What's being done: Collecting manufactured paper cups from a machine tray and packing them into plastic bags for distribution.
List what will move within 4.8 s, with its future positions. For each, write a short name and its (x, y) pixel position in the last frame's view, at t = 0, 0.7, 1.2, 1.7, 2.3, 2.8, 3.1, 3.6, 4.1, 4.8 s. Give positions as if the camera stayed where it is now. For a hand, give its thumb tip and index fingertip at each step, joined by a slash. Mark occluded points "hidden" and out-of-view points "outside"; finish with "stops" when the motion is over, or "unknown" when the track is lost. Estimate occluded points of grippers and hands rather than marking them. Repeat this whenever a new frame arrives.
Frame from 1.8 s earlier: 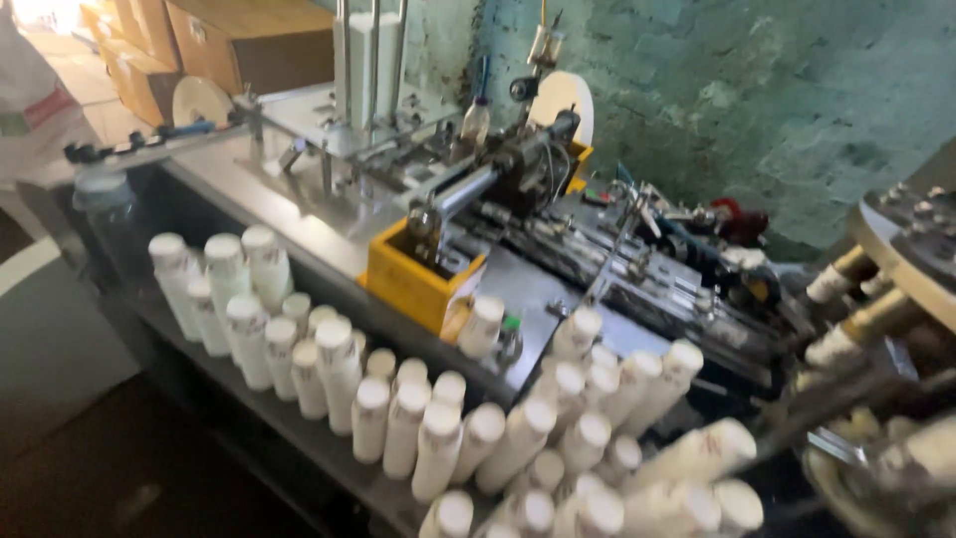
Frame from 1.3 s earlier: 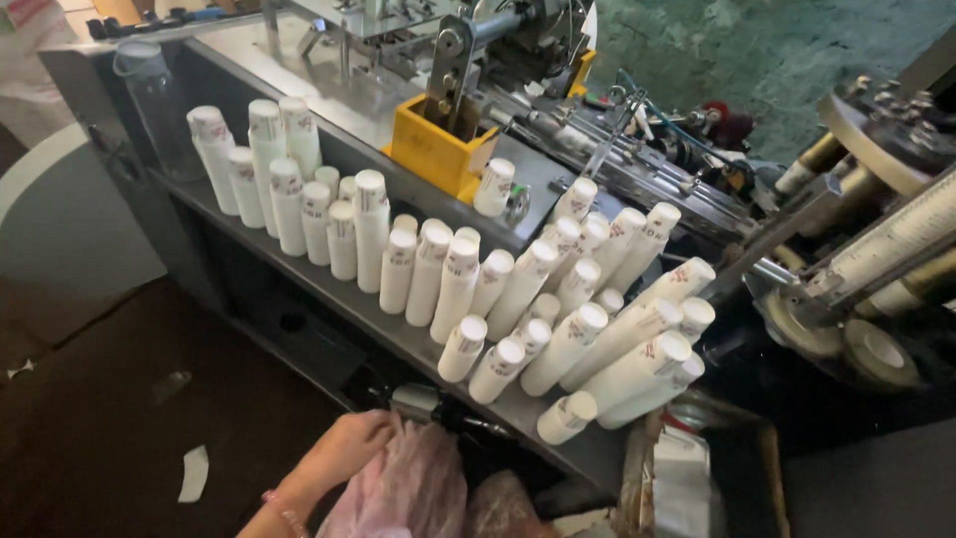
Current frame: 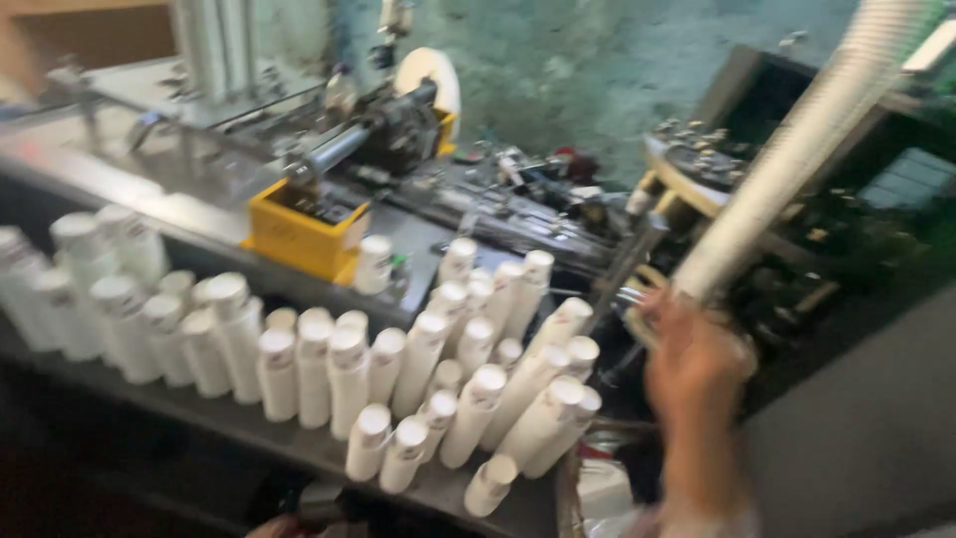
long stack of paper cups: (814, 142) outside (512, 397) (485, 439) (495, 431) (493, 411) (494, 406) (580, 400) (527, 445) (517, 438)
right hand: (653, 311)/(638, 302) outside (553, 504)/(563, 447) (563, 437)/(557, 402) (453, 469)/(461, 426) (443, 454)/(458, 434) (438, 452)/(457, 424) (487, 438)/(502, 412) (491, 490)/(503, 459) (477, 478)/(483, 453)

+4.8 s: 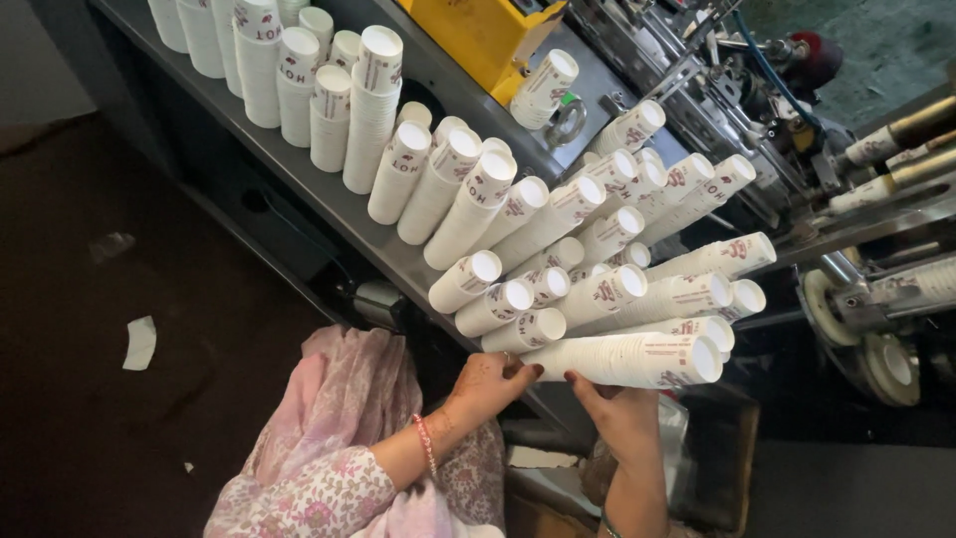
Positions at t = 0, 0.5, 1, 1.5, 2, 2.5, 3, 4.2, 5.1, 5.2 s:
long stack of paper cups: (627, 360) (635, 337) (590, 378) (605, 373) (681, 389) (746, 343) (758, 335) stops
short stack of paper cups: hidden hidden hidden hidden (595, 383) (629, 369) stops
clear plastic bag: hidden hidden hidden hidden hidden hidden hidden (695, 457) (556, 466) (578, 483)
left hand: (537, 369)/(522, 374) (545, 358)/(538, 374) (511, 370)/(510, 367) (560, 385)/(541, 398) (558, 385)/(539, 390) (532, 413)/(531, 407) (530, 388)/(532, 386) (727, 454)/(727, 413) (553, 425)/(542, 424) (556, 431)/(560, 428)
right hand: (570, 377)/(584, 356) (580, 362)/(590, 347) (541, 389)/(573, 372) (592, 391)/(619, 366) (635, 394)/(675, 376) (699, 346)/(724, 325) (671, 361)/(693, 336) (733, 454)/(733, 443) (566, 458)/(556, 458) (567, 439)/(552, 434)

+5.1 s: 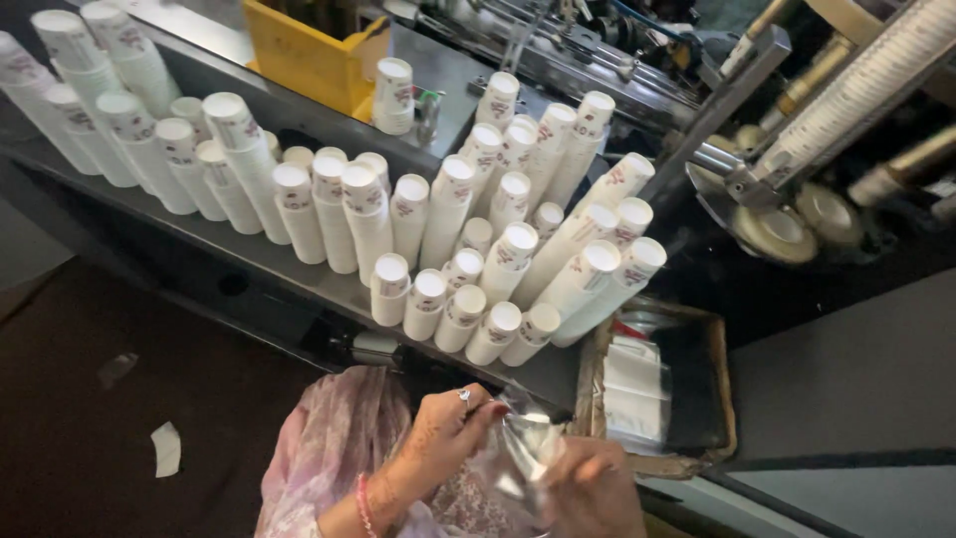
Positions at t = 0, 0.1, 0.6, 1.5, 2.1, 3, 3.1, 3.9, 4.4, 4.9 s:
short stack of paper cups: (493, 333) (493, 333) (493, 333) (487, 378) (496, 473) hidden hidden hidden hidden hidden
short stack of paper cups: (530, 335) (530, 335) (530, 335) (530, 335) (530, 335) (530, 335) (530, 335) (530, 335) (486, 353) (488, 345)
clear plastic bag: (518, 453) (542, 463) (521, 474) (528, 400) (503, 457) hidden hidden hidden hidden hidden
clear plastic bag: hidden hidden hidden hidden hidden (623, 376) (621, 389) (534, 448) (485, 473) (559, 469)
left hand: (500, 414)/(492, 416) (504, 419)/(509, 415) (513, 422)/(507, 438) (461, 363)/(460, 363) (506, 413)/(525, 410) (501, 419)/(504, 422) (514, 408)/(514, 410) (513, 394)/(515, 393) (472, 444)/(481, 438) (476, 402)/(484, 397)
right hand: (530, 443)/(524, 446) (525, 424)/(513, 424) (526, 427)/(528, 428) (487, 385)/(488, 376) (523, 425)/(539, 410) (618, 403)/(618, 390) (626, 405)/(622, 392) (630, 505)/(622, 482) (502, 350)/(520, 343) (524, 412)/(522, 413)

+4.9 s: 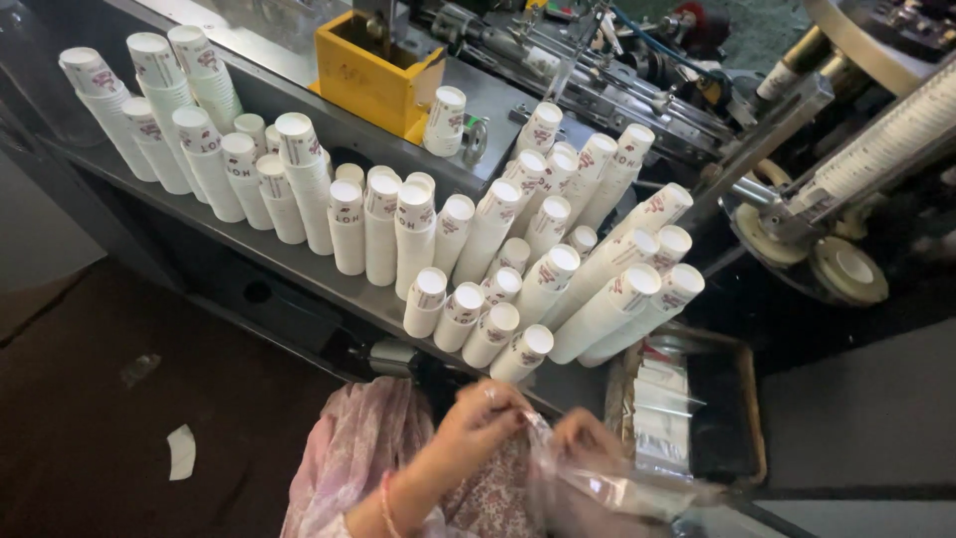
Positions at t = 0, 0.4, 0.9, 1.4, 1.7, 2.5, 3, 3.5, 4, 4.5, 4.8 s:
short stack of paper cups: (521, 354) (521, 354) (515, 387) (522, 491) (521, 497) hidden hidden hidden hidden hidden hidden
clear plastic bag: (590, 481) (570, 493) (567, 398) (519, 464) (521, 491) hidden hidden hidden hidden hidden hidden
clear plastic bag: hidden hidden hidden hidden hidden (622, 412) (564, 440) (516, 475) (516, 461) (519, 464) (513, 454)
left hand: (510, 411)/(519, 406) (546, 489)/(535, 477) (484, 385)/(489, 381) (523, 398)/(528, 396) (554, 489)/(548, 466) (546, 419)/(544, 410) (524, 418)/(530, 414) (521, 413)/(503, 410) (513, 415)/(513, 415) (511, 408)/(512, 406) (519, 424)/(521, 417)
right hand: (553, 425)/(550, 427) (524, 429)/(527, 422) (548, 361)/(548, 355) (544, 433)/(538, 424) (563, 485)/(575, 476) (628, 430)/(616, 425) (609, 427)/(607, 423) (567, 433)/(540, 428) (535, 449)/(554, 444) (553, 426)/(544, 430) (536, 426)/(528, 426)

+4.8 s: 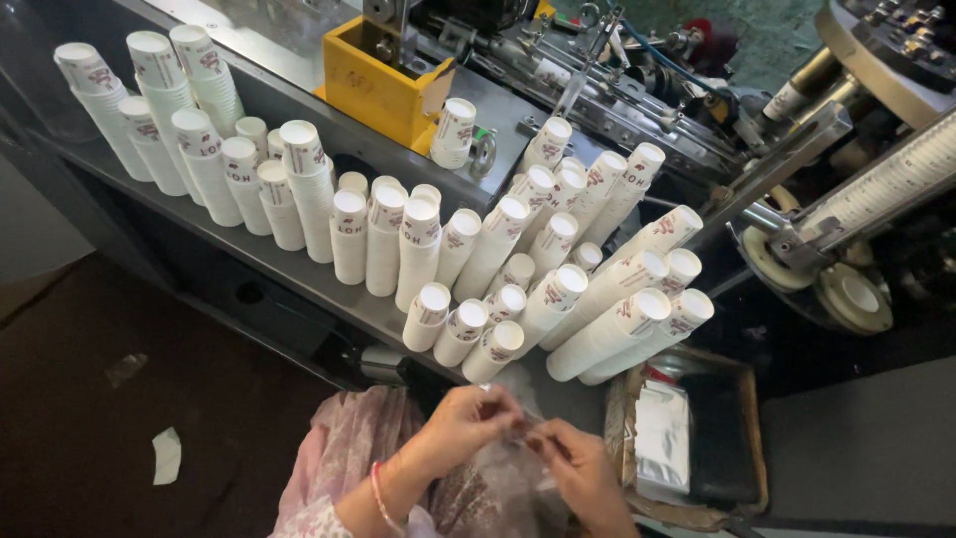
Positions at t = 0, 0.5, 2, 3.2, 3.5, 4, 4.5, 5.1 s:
short stack of paper cups: (559, 294) (550, 319) (546, 356) (527, 380) (527, 380) (519, 399) (507, 486) outside
clear plastic bag: (515, 471) (476, 478) (491, 461) (522, 515) outside (531, 432) (506, 474) outside
left hand: (523, 440)/(525, 432) (498, 428)/(481, 427) (524, 383)/(514, 396) (516, 463)/(525, 455) (536, 511)/(524, 496) (499, 387)/(498, 387) (510, 393)/(515, 385) (574, 470)/(574, 472)
right hand: (540, 442)/(531, 441) (554, 305)/(577, 269) (532, 372)/(550, 337) (570, 462)/(560, 474) (529, 443)/(532, 447) (540, 371)/(539, 367) (536, 416)/(537, 417) outside

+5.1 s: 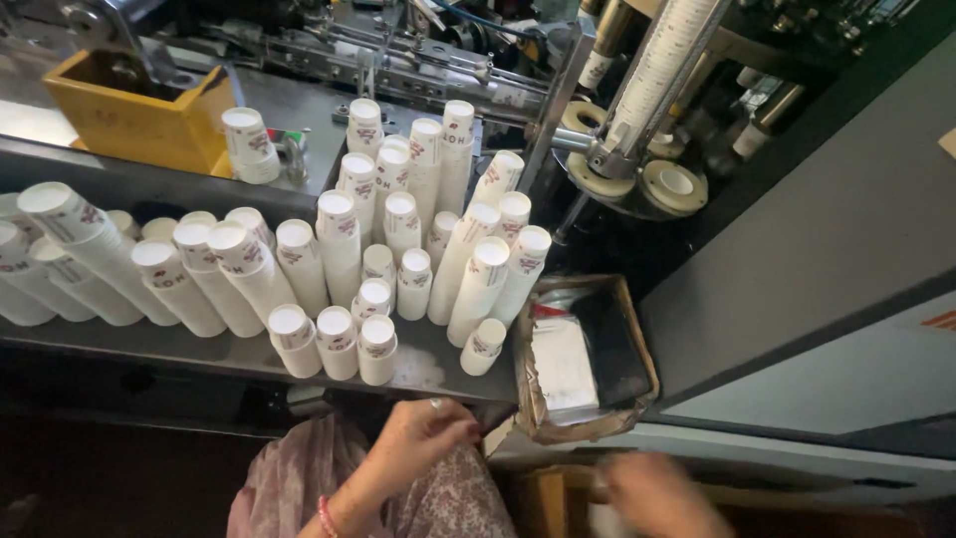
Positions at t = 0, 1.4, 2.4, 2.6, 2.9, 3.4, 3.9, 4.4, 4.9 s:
short stack of paper cups: (376, 350) (376, 350) (376, 350) (376, 350) (376, 350) (394, 433) (433, 488) hidden hidden
clear plastic bag: hidden (706, 487) (466, 461) (460, 471) (451, 376) (394, 441) (435, 478) hidden hidden
clear plastic bag: hidden hidden hidden hidden hidden hidden hidden (554, 362) (548, 383)
left hand: (474, 430)/(477, 431) (566, 419)/(557, 414) (411, 418)/(418, 430) (431, 433)/(421, 443) (394, 380)/(400, 382) (373, 404)/(374, 397) (458, 469)/(462, 433) (488, 427)/(487, 426) (469, 391)/(474, 397)
right hand: (581, 493)/(587, 476) (664, 512)/(656, 500) (476, 394)/(466, 411) (423, 424)/(435, 424) (415, 351)/(411, 360) (398, 370)/(393, 367) (476, 408)/(484, 408) (572, 391)/(568, 382) (564, 380)/(564, 379)

